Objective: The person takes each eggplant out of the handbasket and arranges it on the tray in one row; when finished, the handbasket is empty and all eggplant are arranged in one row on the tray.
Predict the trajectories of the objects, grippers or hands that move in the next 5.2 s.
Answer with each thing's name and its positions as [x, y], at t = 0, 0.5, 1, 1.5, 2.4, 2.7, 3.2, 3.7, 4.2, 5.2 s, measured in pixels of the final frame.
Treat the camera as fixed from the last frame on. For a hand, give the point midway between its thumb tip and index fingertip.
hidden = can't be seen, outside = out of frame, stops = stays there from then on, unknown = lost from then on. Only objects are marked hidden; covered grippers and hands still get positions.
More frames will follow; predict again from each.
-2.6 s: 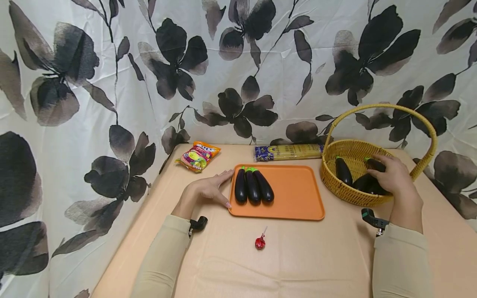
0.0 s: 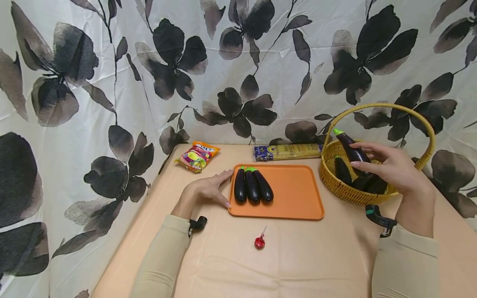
dark eggplant with green stem: [354, 152] [331, 150] [319, 149] [303, 159] [280, 179] [278, 184] [276, 187] stops
right hand: [352, 155] [334, 153] [319, 149] [303, 157] [278, 179] [275, 184] [273, 188] [271, 190] [271, 190] [284, 171]

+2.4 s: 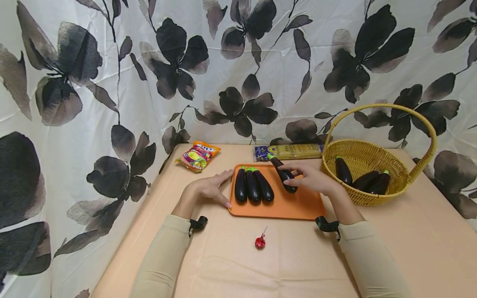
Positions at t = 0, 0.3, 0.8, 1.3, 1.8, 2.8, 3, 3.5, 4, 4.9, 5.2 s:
dark eggplant with green stem: [284, 175] [281, 180] [279, 183] [279, 186] stops
right hand: [281, 175] [277, 181] [275, 185] [274, 187] [273, 187] [287, 167] [297, 158] [319, 149] [336, 152] [341, 163] [342, 165]

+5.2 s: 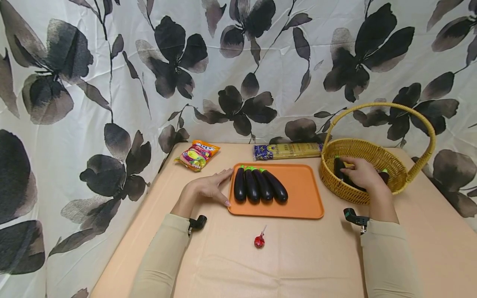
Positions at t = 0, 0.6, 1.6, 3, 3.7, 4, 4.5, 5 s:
dark eggplant with green stem: [341, 170] [339, 169] [335, 167] [340, 156] [335, 158] [326, 161] [308, 165] [298, 170]
right hand: [341, 164] [339, 164] [335, 163] [342, 148] [337, 155] [326, 158] [306, 162] [295, 167]

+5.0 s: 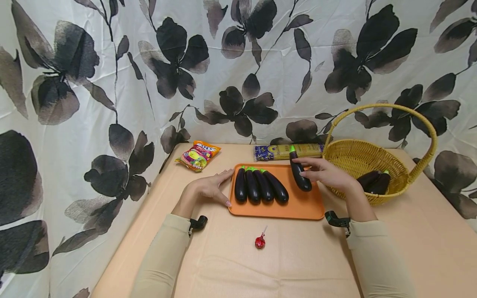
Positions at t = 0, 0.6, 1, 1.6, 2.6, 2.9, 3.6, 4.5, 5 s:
dark eggplant with green stem: [299, 171] [294, 179] [292, 180] [288, 182] [291, 182] [289, 183] [293, 182] stops
right hand: [296, 168] [289, 175] [286, 178] [284, 178] [285, 179] [285, 179] [288, 173] [329, 149] [346, 151]

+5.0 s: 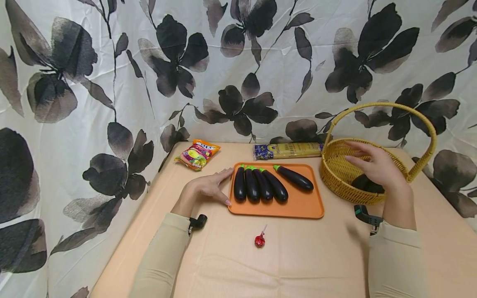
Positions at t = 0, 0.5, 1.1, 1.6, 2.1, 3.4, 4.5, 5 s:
dark eggplant with purple tip: [361, 181] [361, 181] [361, 179] [356, 173] [350, 172] [353, 166] [340, 170] [319, 171]
right hand: [345, 150] [358, 161] [361, 170] [355, 170] [347, 173] [350, 161] [339, 168] [317, 171]

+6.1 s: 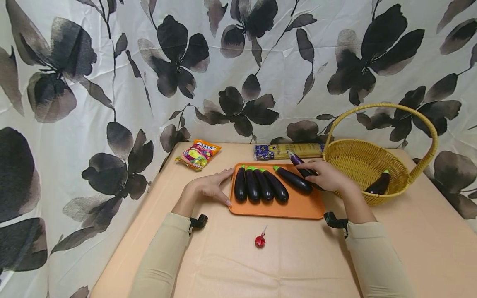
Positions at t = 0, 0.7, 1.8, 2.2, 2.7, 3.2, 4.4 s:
dark eggplant with purple tip: [306, 172] [305, 180] [299, 185] stops
right hand: [300, 173] [300, 175] [297, 182] [297, 179] [304, 161] [329, 149] [367, 170]

